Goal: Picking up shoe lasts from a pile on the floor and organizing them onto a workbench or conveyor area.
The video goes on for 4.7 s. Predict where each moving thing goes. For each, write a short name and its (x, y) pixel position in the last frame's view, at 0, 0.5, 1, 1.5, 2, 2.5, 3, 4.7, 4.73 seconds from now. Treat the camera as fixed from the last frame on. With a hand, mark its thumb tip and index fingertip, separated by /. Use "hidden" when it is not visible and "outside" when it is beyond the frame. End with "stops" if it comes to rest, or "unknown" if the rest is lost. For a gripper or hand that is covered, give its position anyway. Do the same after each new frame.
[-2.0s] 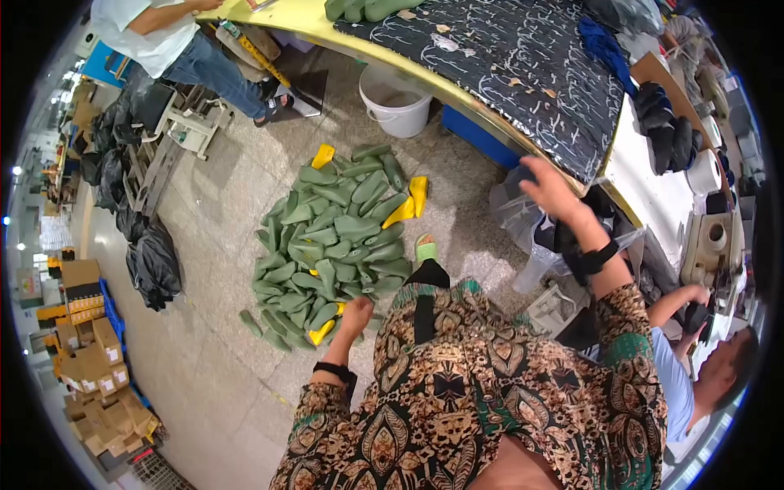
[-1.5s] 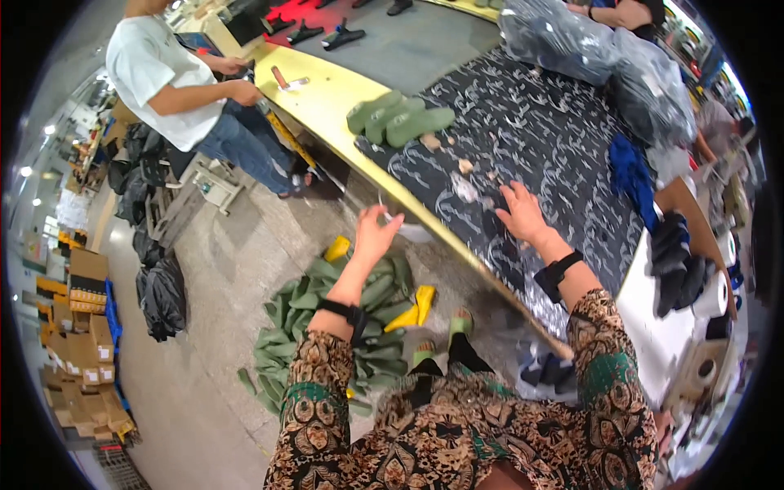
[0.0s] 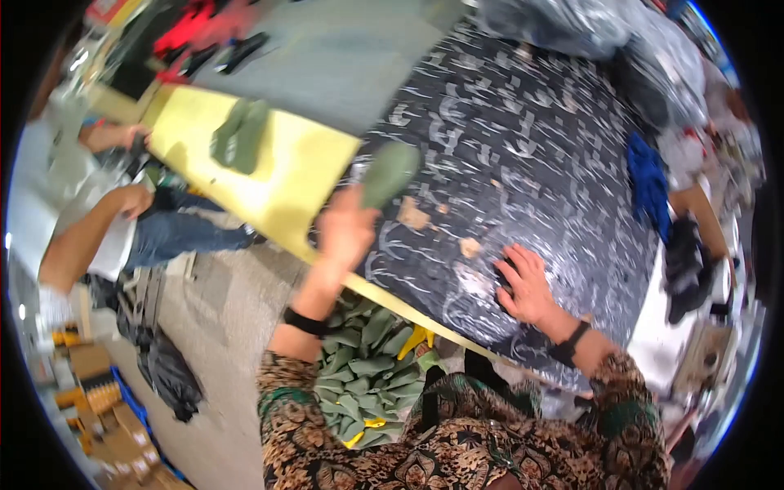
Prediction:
blue cloth: (648, 184) (648, 184) (637, 182) (544, 229) (594, 214) (602, 156) stops
green shoe last: (404, 343) (404, 343) (404, 343) (404, 343) (404, 343) (404, 343) (404, 343) (491, 190) (490, 188)
green shoe last: (388, 347) (388, 347) (388, 347) (388, 347) (388, 347) (388, 347) (388, 347) (371, 343) (368, 342)
green shoe last: (387, 175) (361, 152) stops
left hand: (370, 211)/(363, 189) (430, 197)/(422, 165) (487, 279)/(487, 246) (538, 240)/(544, 230) (585, 366)/(590, 315) (403, 410)/(406, 407) (392, 373)/(386, 360) (408, 399)/(392, 392) (412, 395)/(397, 391)
right hand: (502, 288)/(499, 261) (494, 288)/(495, 261) (623, 176)/(633, 168) (616, 295)/(634, 279) (644, 210)/(650, 205) (457, 384)/(446, 374) (441, 332)/(431, 328) (491, 240)/(471, 256) (492, 247)/(475, 263)

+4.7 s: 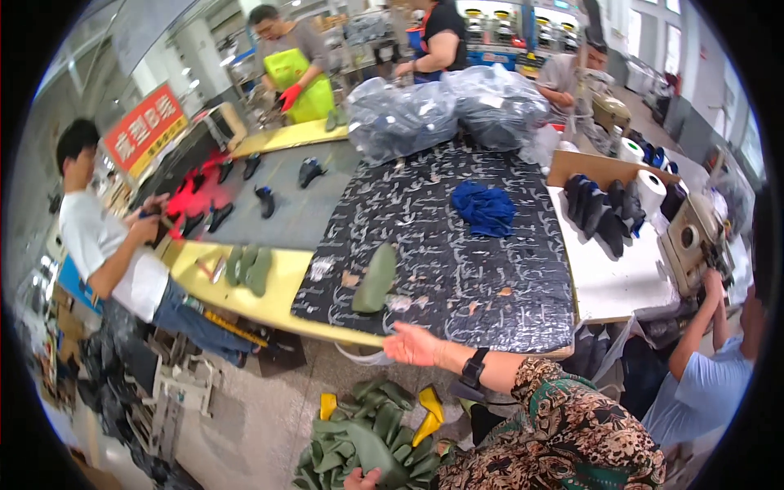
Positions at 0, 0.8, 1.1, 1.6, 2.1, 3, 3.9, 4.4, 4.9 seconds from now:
yellow shoe last: (426, 429) (426, 429) (426, 429) (426, 429) (426, 429) (426, 429) (443, 415) (434, 443) (399, 432)
yellow shoe last: (430, 402) (430, 402) (430, 402) (430, 402) (430, 402) (430, 402) (454, 383) (455, 401) (437, 389)
green shoe last: (375, 278) (433, 292) (425, 291) (430, 286) (419, 271) hidden hidden hidden (416, 245)
green shoe last: (376, 454) (365, 284) (360, 289) (403, 273) (386, 265) hidden hidden hidden (395, 239)
left hand: (374, 469)/(365, 469) (356, 274)/(346, 274) (366, 288)/(355, 297) (397, 294)/(388, 282) (399, 293)/(370, 284) (398, 476)/(387, 476) (440, 408)/(448, 411) (422, 443)/(428, 443) (386, 423)/(400, 417)
right hand: (396, 323)/(386, 340) (411, 315)/(413, 307) (409, 312)/(407, 306) (407, 298)/(406, 294) (419, 287)/(416, 283) (452, 353)/(447, 341) (446, 374)/(452, 366) (459, 405)/(465, 395) (456, 382)/(450, 369)

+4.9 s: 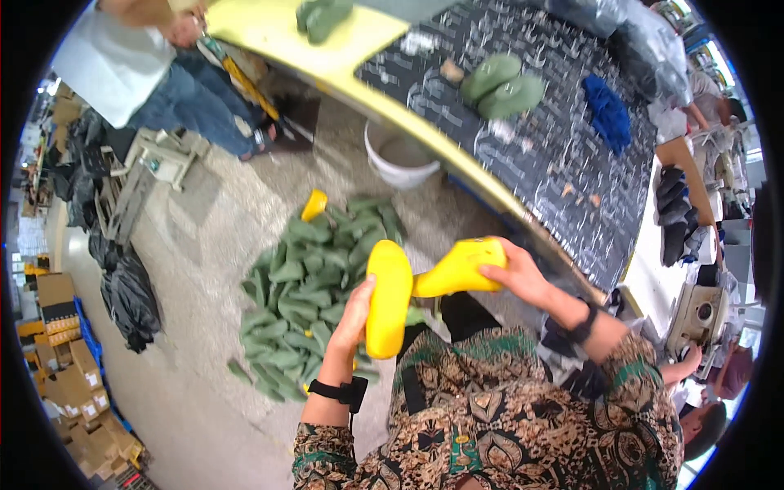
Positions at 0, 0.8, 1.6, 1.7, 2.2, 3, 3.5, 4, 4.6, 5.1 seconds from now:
yellow shoe last: (388, 298) (559, 113) (526, 90) stops
yellow shoe last: (463, 268) (586, 139) (549, 107) stops
green shoe last: (366, 237) (366, 237) (366, 237) (366, 237) (374, 238) (433, 244) (415, 242) (483, 212) (592, 172) (574, 168)
green shoe last: (392, 223) (392, 223) (392, 223) (392, 223) (392, 223) (392, 223) (395, 258) (404, 235) (570, 149) (551, 151)
left hand: (377, 278)/(392, 276) (575, 148)/(566, 127) (398, 298)/(392, 294) (396, 280)/(392, 277) (364, 253)/(355, 246) (413, 234)/(400, 229) (399, 284)/(392, 286) (402, 286)/(386, 279) (566, 185)/(552, 166) (407, 263)/(396, 255)
right hand: (487, 271)/(484, 250) (580, 162)/(593, 147) (414, 242)/(412, 235) (419, 248)/(420, 241) (416, 248)/(417, 246) (447, 246)/(448, 252) (421, 253)/(420, 255) (492, 234)/(481, 214) (570, 186)/(583, 175) (543, 118)/(538, 101)

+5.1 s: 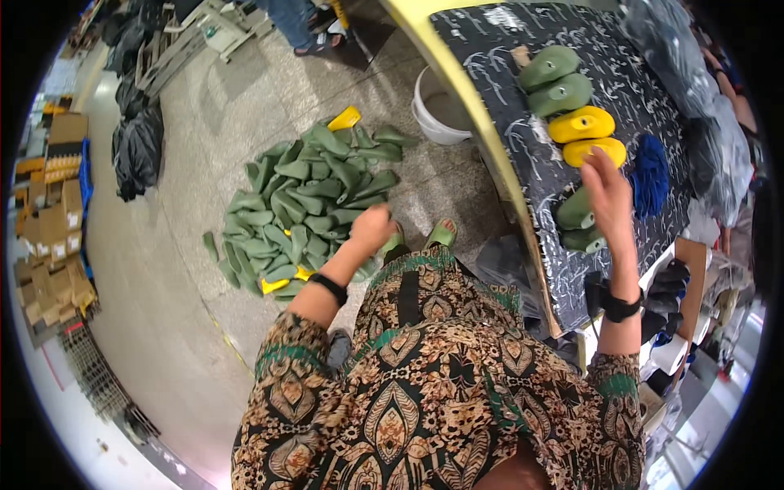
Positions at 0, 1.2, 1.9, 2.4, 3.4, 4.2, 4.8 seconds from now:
blue cloth: (649, 176) (649, 176) (649, 176) (649, 176) (649, 176) (649, 176) (636, 166)
green shoe last: (548, 67) (548, 67) (548, 67) (548, 67) (548, 67) (548, 67) (545, 49)
green shoe last: (376, 185) (380, 182) (367, 195) (352, 192) (544, 109) (603, 60) (607, 52)
green shoe last: (394, 136) (394, 136) (393, 144) (392, 165) (655, 160) (622, 76) (622, 76)
left hand: (397, 222)/(391, 210) (381, 178)/(391, 183) (366, 206)/(380, 210) (338, 210)/(359, 215) (515, 90)/(521, 126) (596, 63)/(570, 69) (546, 82)/(540, 56)
right hand: (582, 172)/(588, 154) (405, 145)/(404, 143) (406, 148)/(404, 128) (400, 191)/(410, 158) (622, 179)/(668, 155) (635, 139)/(649, 124) (643, 162)/(652, 165)

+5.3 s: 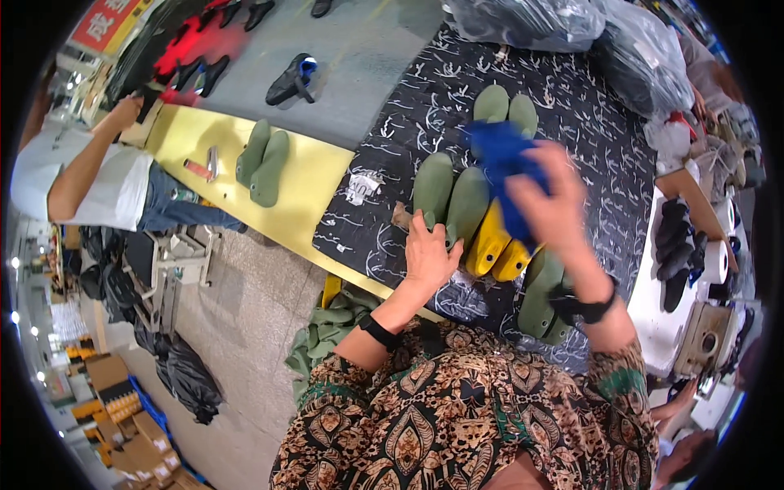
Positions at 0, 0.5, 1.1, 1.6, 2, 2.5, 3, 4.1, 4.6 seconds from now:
blue cloth: (508, 171) (476, 178) (473, 216) (424, 241) (648, 225) (549, 134) (548, 130) (561, 179) (552, 199)
yellow shoe last: (489, 241) (489, 241) (489, 241) (489, 241) (489, 241) (489, 241) (489, 241) (498, 231) (511, 209)
yellow shoe last: (513, 258) (513, 258) (513, 258) (513, 258) (513, 258) (513, 258) (513, 258) (528, 242) (518, 258)
green shoe last: (466, 209) (440, 226) (393, 225) (402, 190) (390, 211) stops
green shoe last: (432, 189) (419, 198) (371, 186) (361, 175) (366, 188) (364, 194) stops
green shoe last: (490, 105) (490, 105) (490, 105) (490, 105) (490, 105) (495, 106) (499, 107) (422, 111) (422, 111)
green shoe last: (523, 115) (523, 115) (523, 115) (523, 115) (523, 115) (521, 126) (520, 135) (453, 119) (453, 119)
left hand: (454, 243)/(441, 226) (430, 239)/(414, 223) (381, 222)/(365, 218) (379, 209)/(362, 210) (384, 232)/(364, 219) (525, 155)/(503, 141) (517, 146)/(495, 140) (492, 257)/(490, 226) (524, 259)/(514, 236)
right hand: (516, 183)/(527, 158) (432, 145)/(443, 134) (499, 194)/(494, 183) (401, 247)/(414, 227) (716, 216)/(708, 188) (523, 114)/(532, 105) (540, 106)/(551, 110) (587, 193)/(601, 187) (526, 234)/(538, 210)

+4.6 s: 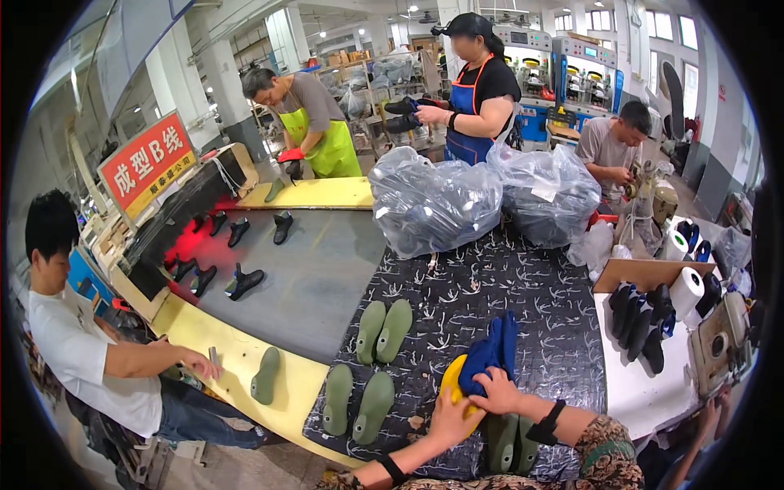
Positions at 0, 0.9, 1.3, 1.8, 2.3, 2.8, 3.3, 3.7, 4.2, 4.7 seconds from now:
blue cloth: (490, 358) (465, 343) (469, 364) (554, 367) (511, 382) (531, 375) (546, 374) (541, 422) (524, 446) (512, 439)
yellow shoe last: (453, 380) (453, 384) (429, 366) (398, 374) (401, 384) stops
yellow shoe last: (473, 413) (477, 399) (454, 407) (419, 390) (422, 396) stops
green shoe last: (527, 446) (527, 446) (527, 446) (527, 446) (523, 439) (524, 439) (525, 428) (521, 420) (515, 420) (489, 389)
green shoe last: (501, 441) (501, 441) (501, 441) (501, 441) (493, 428) (489, 410) (494, 407) (494, 402) (490, 399) (464, 378)
left hand: (479, 412)/(466, 398) (468, 419)/(455, 410) (445, 390)/(434, 390) (407, 403)/(390, 388) (517, 454)/(492, 416) (523, 459)/(520, 423) (506, 454)/(507, 420) (505, 451)/(499, 421) (491, 441)/(479, 423) (483, 400)/(466, 399)
right hand: (476, 393)/(480, 371) (442, 355)/(447, 340) (452, 394)/(464, 377) (600, 340)/(594, 327) (478, 397)/(484, 379) (524, 408)/(527, 393) (528, 386)/(538, 373) (513, 471)/(521, 453) (480, 483)/(487, 464) (475, 451)/(488, 434)

